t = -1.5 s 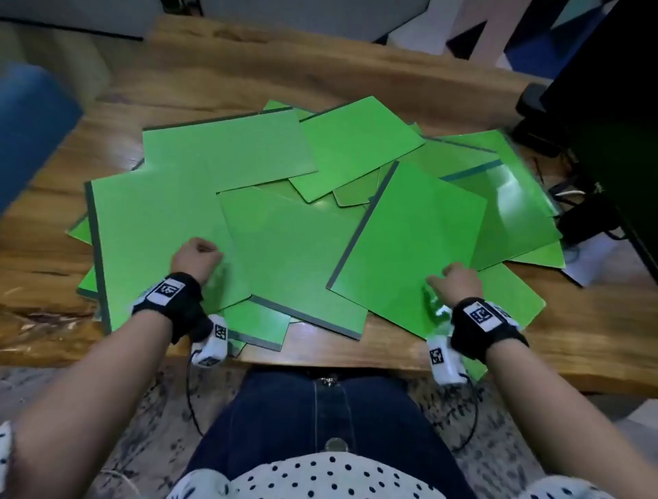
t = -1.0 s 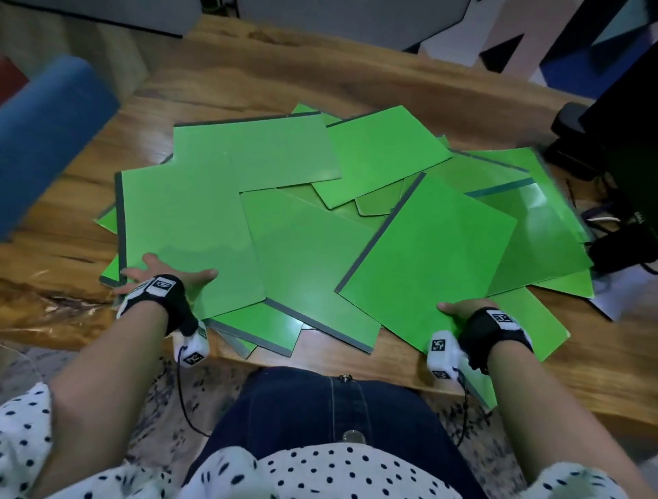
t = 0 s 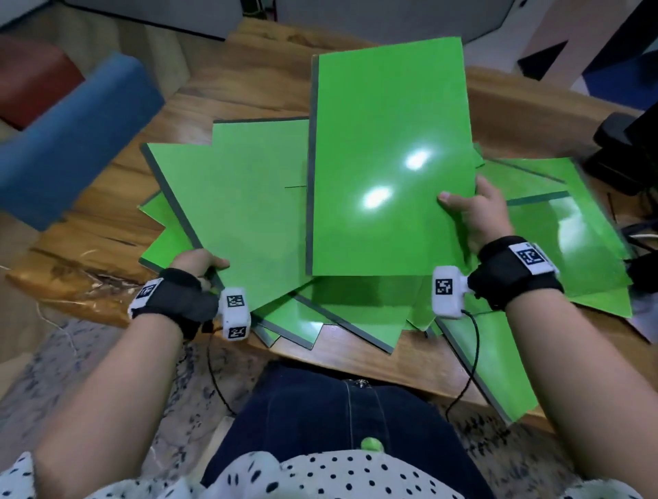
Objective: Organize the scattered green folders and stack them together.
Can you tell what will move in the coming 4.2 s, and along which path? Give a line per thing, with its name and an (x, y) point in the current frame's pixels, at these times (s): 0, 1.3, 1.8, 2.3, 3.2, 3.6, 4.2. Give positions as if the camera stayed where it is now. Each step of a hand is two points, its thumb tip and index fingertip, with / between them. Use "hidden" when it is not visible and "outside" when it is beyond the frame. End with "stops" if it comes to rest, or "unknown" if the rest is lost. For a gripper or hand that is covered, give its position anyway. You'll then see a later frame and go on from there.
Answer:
bright green folder with grey spine: (391, 165) (430, 212) (418, 190) (406, 192) (414, 250) (436, 247) (438, 265)
pale green folder with grey spine: (242, 221) (450, 333) hidden hidden (398, 346) (423, 372) hidden
plain green folder with grey spine: (355, 307) (320, 266) (275, 268) (280, 270) (305, 178) (357, 273) (345, 271)
green folder with grey spine: (384, 216) (384, 216) (384, 216) (192, 209) (348, 22) (422, 237) (412, 266)
left hand: (231, 262)/(225, 264) (264, 269)/(233, 270) (226, 276)/(204, 261) (204, 248)/(182, 257) (284, 74)/(271, 36) (319, 197)/(296, 202) (302, 247)/(286, 242)
right hand: (436, 200)/(472, 180) (485, 209)/(491, 181) (477, 171)/(473, 139) (459, 183)/(459, 159) (457, 255)/(471, 244) (462, 276)/(472, 273) (452, 281)/(447, 279)

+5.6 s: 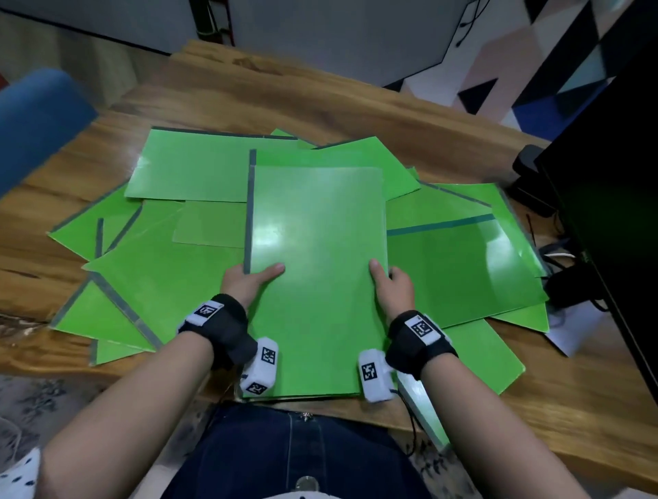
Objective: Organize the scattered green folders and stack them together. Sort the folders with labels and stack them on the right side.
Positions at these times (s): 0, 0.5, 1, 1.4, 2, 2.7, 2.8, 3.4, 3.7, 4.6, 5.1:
plain green folder with grey spine: (317, 278) (277, 273) (279, 264) (277, 268) (230, 240) (233, 258) (233, 257) (225, 260) (205, 281) hidden hidden
green folder with teal spine: (461, 270) (461, 270) (472, 249) (486, 168) (368, 152) (264, 159) (264, 157) (320, 73) (223, 193) (188, 243) (229, 237)
vivid green folder with dark spine: (370, 159) (370, 159) (370, 159) (370, 159) (370, 159) (362, 168) (367, 164) (296, 267) (254, 328) hidden hidden
left hand: (284, 266)/(268, 271) (251, 259)/(231, 262) (250, 249)/(232, 255) (250, 247)/(216, 250) (196, 221)/(160, 238) (193, 240)/(159, 255) (193, 241)/(159, 255) (192, 238)/(158, 246) (198, 244)/(182, 247) (230, 246)/(197, 247) (228, 208)/(212, 209)
right hand: (373, 261)/(382, 274) (416, 314)/(430, 298) (455, 286)/(458, 293) (472, 198)/(508, 181) (405, 183)/(405, 187) (333, 213)/(336, 204) (332, 211)/(337, 200) (403, 117)/(434, 102) (339, 228)/(369, 220) (310, 256)/(343, 263) (344, 241)/(382, 249)

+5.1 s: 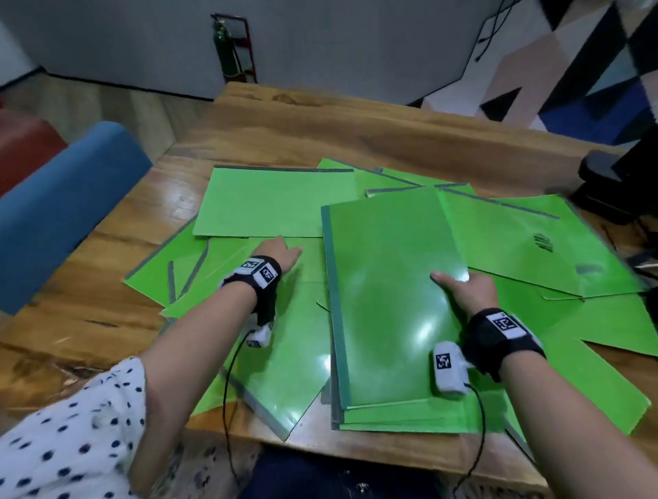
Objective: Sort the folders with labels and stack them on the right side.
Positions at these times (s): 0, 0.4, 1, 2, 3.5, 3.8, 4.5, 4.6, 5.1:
green folder with teal spine: (396, 293) (416, 289) (416, 278) (501, 266) (440, 226) (429, 224) (432, 231) (433, 230) (444, 268)
light green folder with dark spine: (272, 202) (278, 207) (279, 256) (281, 223) (281, 223) (281, 223) (310, 224) (311, 216) (422, 117)
glossy green folder with grey spine: (338, 298) (338, 298) (338, 298) (397, 301) (291, 302) (301, 308) (296, 305) (301, 297) (346, 202)
left hand: (302, 246)/(282, 247) (294, 254)/(272, 240) (253, 255)/(215, 220) (369, 288)/(343, 282) (251, 348)/(224, 357) (271, 295)/(245, 262) (257, 293)/(229, 279) (260, 280)/(235, 261) (299, 170)/(270, 137)
right hand: (430, 271)/(466, 277) (447, 262)/(487, 270) (448, 255)/(477, 271) (539, 234)/(581, 243) (467, 197)/(498, 190) (455, 201)/(487, 194) (459, 202)/(490, 194) (463, 200)/(493, 193) (485, 239)/(515, 248)

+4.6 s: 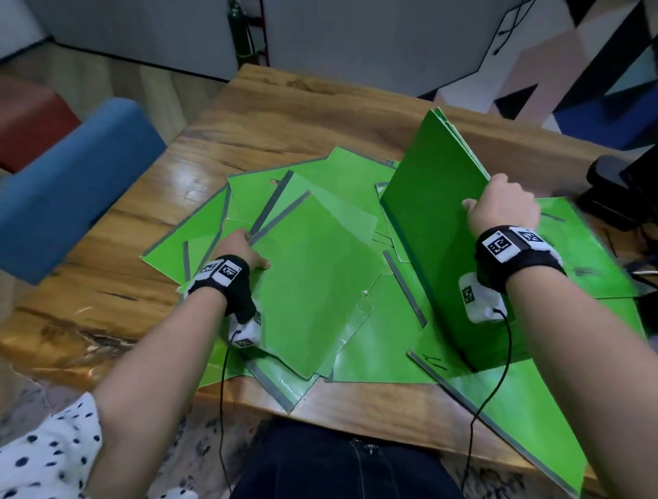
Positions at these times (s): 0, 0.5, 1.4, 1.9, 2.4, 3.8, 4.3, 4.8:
green folder with teal spine: (440, 226) (448, 263) (440, 229) (416, 189) hidden hidden hidden hidden
light green folder with dark spine: (324, 206) (439, 119) (434, 244) (420, 204) (409, 180) (376, 192) (349, 201) (336, 209)
glossy green folder with grey spine: (308, 283) (362, 195) (423, 329) (408, 300) (386, 264) (364, 277) (349, 278) (346, 283)
green folder with black scribble: (535, 238) (535, 238) (535, 238) (535, 238) (513, 236) (500, 290) (499, 204) (446, 226)
green folder with small IT label: (404, 202) (404, 202) (404, 202) (404, 202) (404, 202) (404, 202) (404, 202) (493, 210)
left hand: (272, 264)/(249, 245) (319, 163)/(294, 130) (397, 331)/(358, 310) (387, 289)/(351, 292) (372, 254)/(338, 263) (349, 268)/(311, 280) (329, 269)/(292, 283) (324, 275)/(284, 288)
right hand: (472, 200)/(500, 194) (489, 238)/(518, 248) (460, 300)/(490, 310) (475, 273)/(471, 282) (466, 278)/(479, 251) (562, 307)/(591, 310) (524, 241)/(523, 240) (461, 260)/(463, 249)

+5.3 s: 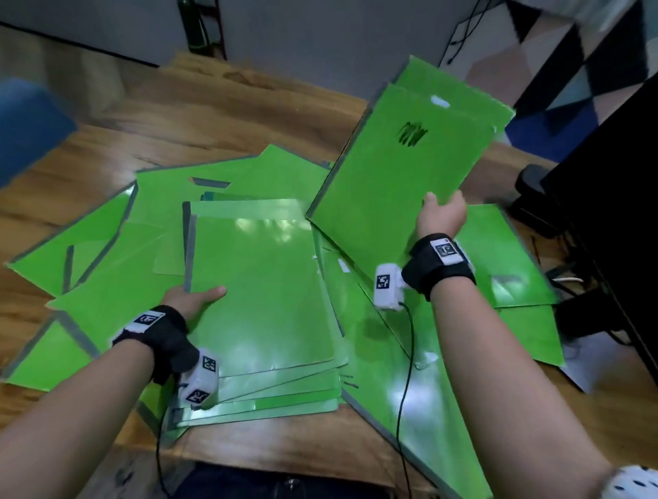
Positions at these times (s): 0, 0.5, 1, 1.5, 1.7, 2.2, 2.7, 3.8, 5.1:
glossy green folder with grey spine: (262, 296) (243, 326) hidden hidden hidden hidden hidden hidden hidden
green folder with black scribble: (401, 185) (344, 336) (282, 368) (283, 364) (284, 363) (280, 362) (282, 364) (266, 388) (281, 460)
green folder with small IT label: (452, 91) (290, 289) (284, 259) (280, 260) (281, 259) (281, 258) (283, 258) hidden hidden
green folder with blacked-out label: (499, 257) (499, 257) (499, 257) (499, 257) (499, 257) (450, 246) (427, 283) (353, 284) (336, 336)
plain green folder: (422, 291) (422, 291) (422, 291) (422, 291) (422, 291) (422, 291) (422, 291) (388, 403) (253, 355)
left hand: (227, 291)/(188, 297) (248, 301)/(215, 317) (256, 323)/(217, 328) (257, 324)/(216, 329) (254, 326)/(215, 332) (254, 325)/(217, 330) (255, 323)/(216, 329) (217, 267)/(216, 299) (238, 280)/(220, 293)
right hand: (431, 196)/(458, 194) (392, 322)/(413, 299) (335, 338)/(346, 317) (465, 309)/(461, 319) (460, 308)/(471, 301) (453, 297)/(451, 298) (448, 316)/(459, 339) (422, 237)/(422, 214) (377, 299)/(404, 282)

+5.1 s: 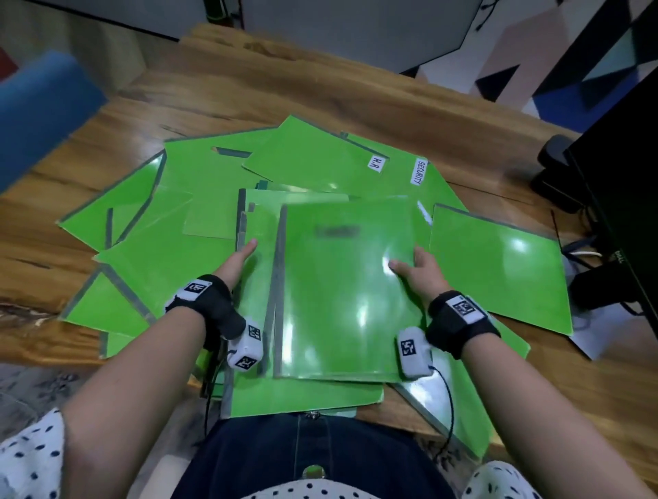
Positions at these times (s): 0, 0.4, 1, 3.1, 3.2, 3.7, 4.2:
green folder with blacked-out label: (350, 290) (301, 316) (305, 314) (303, 314) (303, 315) (303, 317) (278, 314)
plain green folder: (276, 298) (295, 407) (307, 402) hidden hidden hidden hidden
green folder with red H.R. label: (452, 386) (452, 386) (440, 342) (477, 262) (477, 261) (487, 244) (396, 293)
unlabelled green folder with grey spine: (499, 268) (499, 268) (499, 268) (499, 268) (499, 268) (572, 249) (324, 284)
left hand: (261, 240)/(244, 254) (278, 283)/(237, 282) (272, 278)/(232, 279) stops
right hand: (390, 262)/(417, 248) (343, 294)/(367, 282) (423, 318)/(463, 289) (473, 298)/(479, 307) (473, 306)/(479, 308) (478, 283)/(488, 283) (429, 264)/(435, 258)

